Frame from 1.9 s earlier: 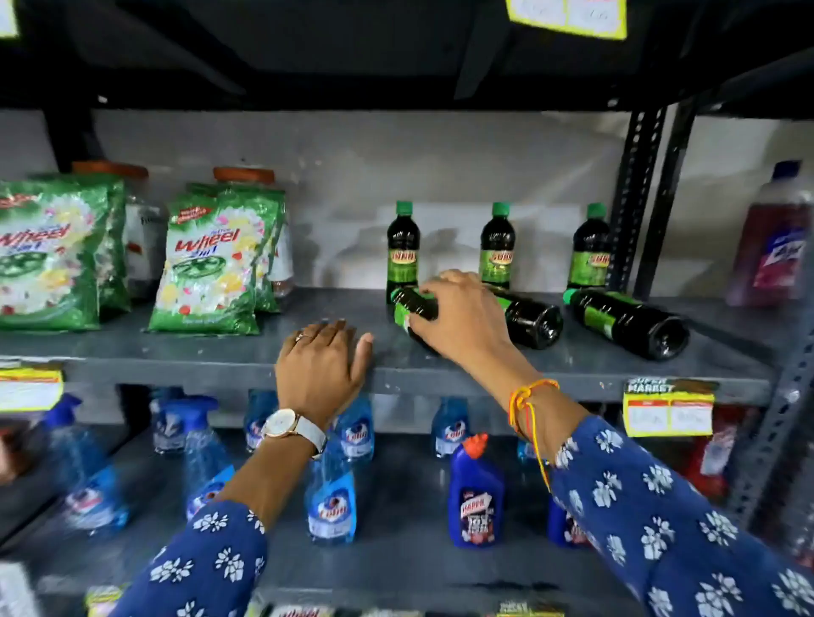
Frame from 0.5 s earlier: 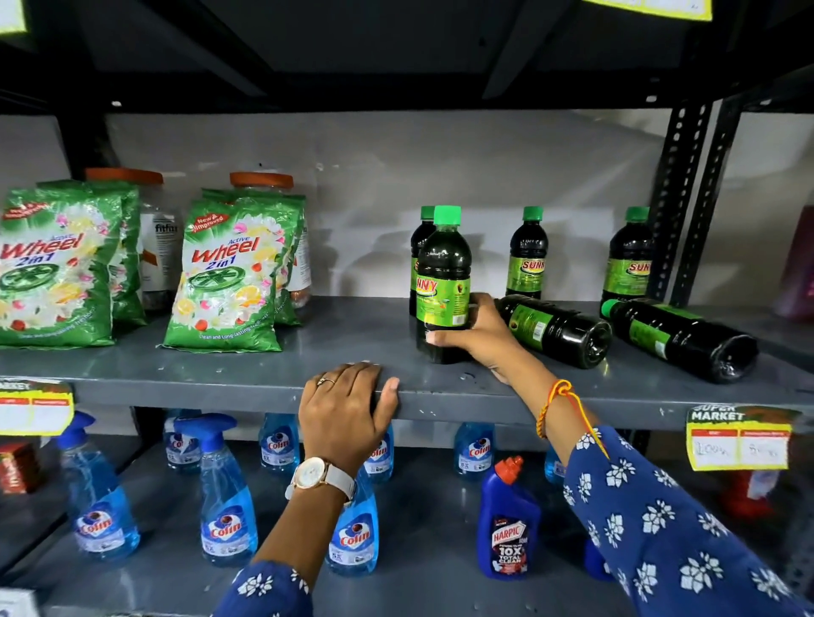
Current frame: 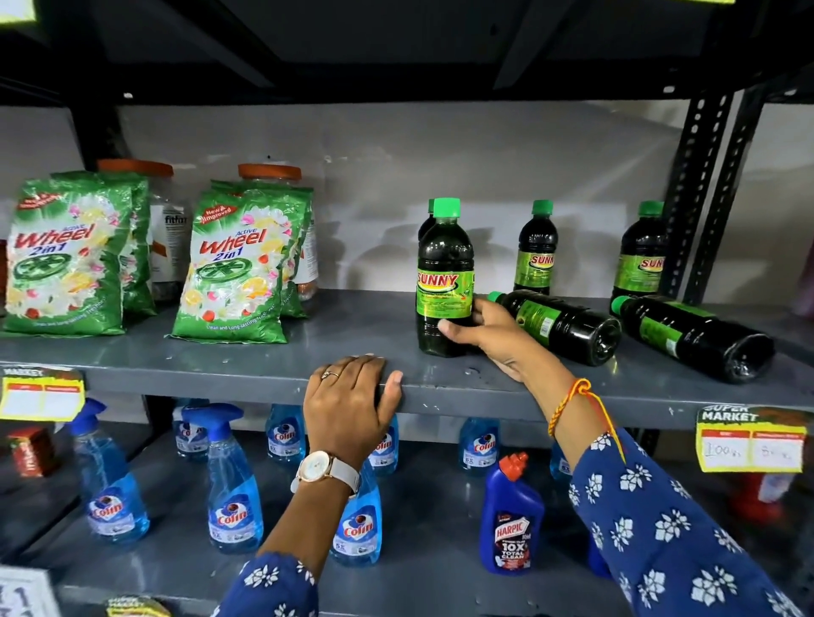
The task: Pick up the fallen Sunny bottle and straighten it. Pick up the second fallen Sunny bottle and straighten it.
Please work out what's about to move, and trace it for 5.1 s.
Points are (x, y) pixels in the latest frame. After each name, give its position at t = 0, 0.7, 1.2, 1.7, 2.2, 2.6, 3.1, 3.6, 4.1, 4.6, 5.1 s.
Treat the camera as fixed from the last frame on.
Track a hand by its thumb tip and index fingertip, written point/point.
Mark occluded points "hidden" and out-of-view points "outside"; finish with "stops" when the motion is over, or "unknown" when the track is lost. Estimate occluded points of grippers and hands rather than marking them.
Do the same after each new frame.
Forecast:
dark Sunny bottle with green cap: (557, 324) (557, 324) (557, 324) (557, 324) (544, 317) (585, 284) (575, 282) (576, 283) (582, 288) (599, 297) (606, 299)
left hand: (392, 368)/(377, 369) (389, 369)/(375, 370) (385, 369)/(374, 375) (533, 388)/(514, 371) (568, 381)/(528, 383) (569, 379)/(528, 380) (568, 381)/(527, 379) (568, 381)/(526, 379) (568, 382)/(525, 381) (567, 380)/(526, 394) (568, 380)/(531, 361)
right hand: (436, 333)/(439, 308) (434, 346)/(446, 321) (437, 366)/(451, 337) (517, 292)/(543, 277) (530, 334)/(548, 305) (564, 296)/(569, 290) (552, 330)/(572, 303) (542, 328)/(563, 304) (553, 337)/(565, 311) (568, 354)/(581, 328) (578, 341)/(592, 311)

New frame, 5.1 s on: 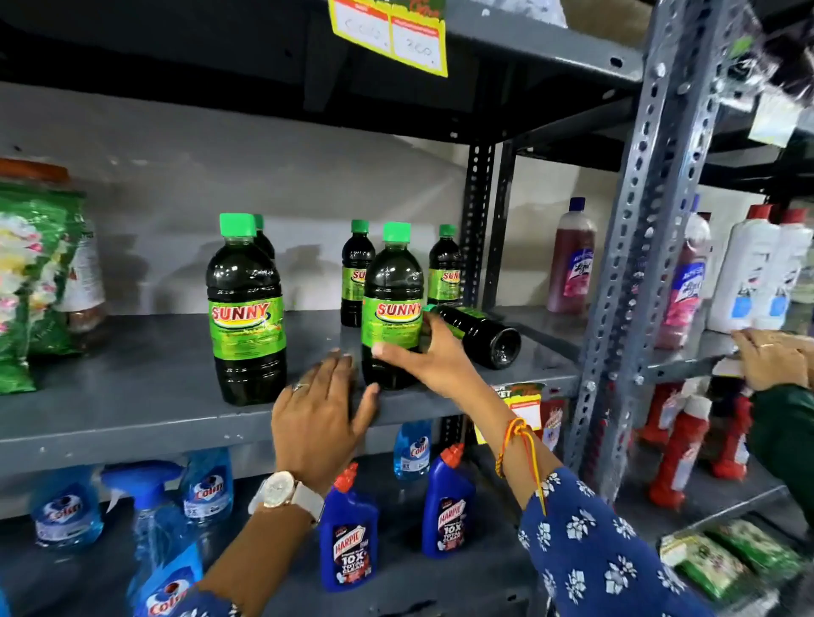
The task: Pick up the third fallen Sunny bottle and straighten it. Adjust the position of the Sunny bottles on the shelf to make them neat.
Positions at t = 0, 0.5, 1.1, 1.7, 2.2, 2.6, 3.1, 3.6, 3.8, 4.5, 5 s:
dark Sunny bottle with green cap: (477, 335) (462, 326) (493, 298) (483, 296) (479, 295) (489, 298) (497, 303) (507, 305) stops
left hand: (370, 386)/(343, 372) (483, 395)/(458, 385) (476, 376)/(458, 373) (475, 377)/(458, 373) (475, 377)/(459, 374) (471, 379)/(458, 375) (462, 375)/(449, 374) (403, 349)/(374, 317) (294, 338)/(196, 316) (290, 361)/(213, 354) (293, 362)/(213, 356)
right hand: (376, 349)/(389, 320) (457, 339)/(469, 314) (488, 321)/(499, 291) (483, 335)/(488, 302) (485, 334)/(483, 313) (487, 346)/(491, 320) (495, 354)/(499, 326) (494, 300)/(526, 254) (380, 352)/(449, 307) (367, 372)/(411, 362) (365, 372)/(408, 361)

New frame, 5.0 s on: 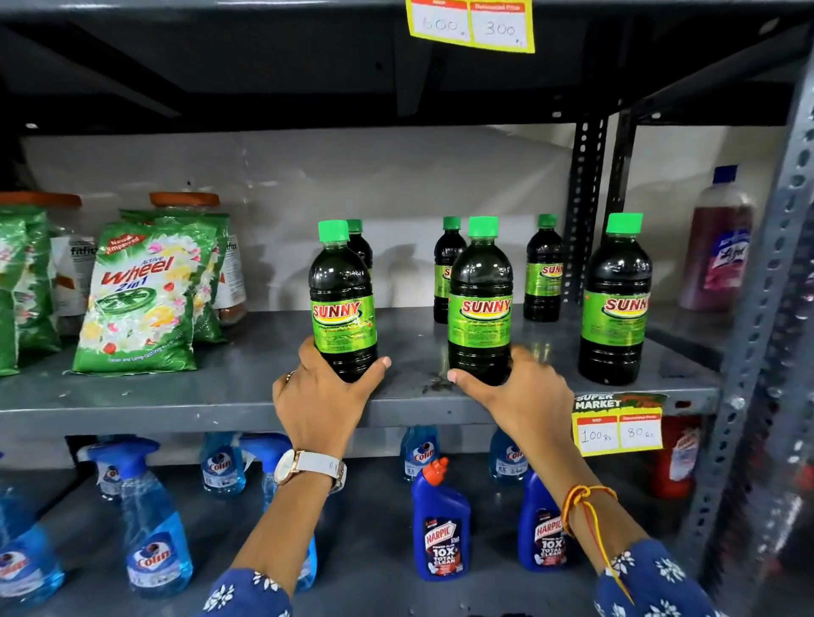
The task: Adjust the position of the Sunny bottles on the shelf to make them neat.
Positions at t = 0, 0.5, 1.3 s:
left hand: (384, 356)/(317, 347) (433, 340)/(349, 314) (517, 357)/(448, 333)
right hand: (452, 369)/(498, 360) (619, 316)/(685, 284) (588, 358)/(609, 336)

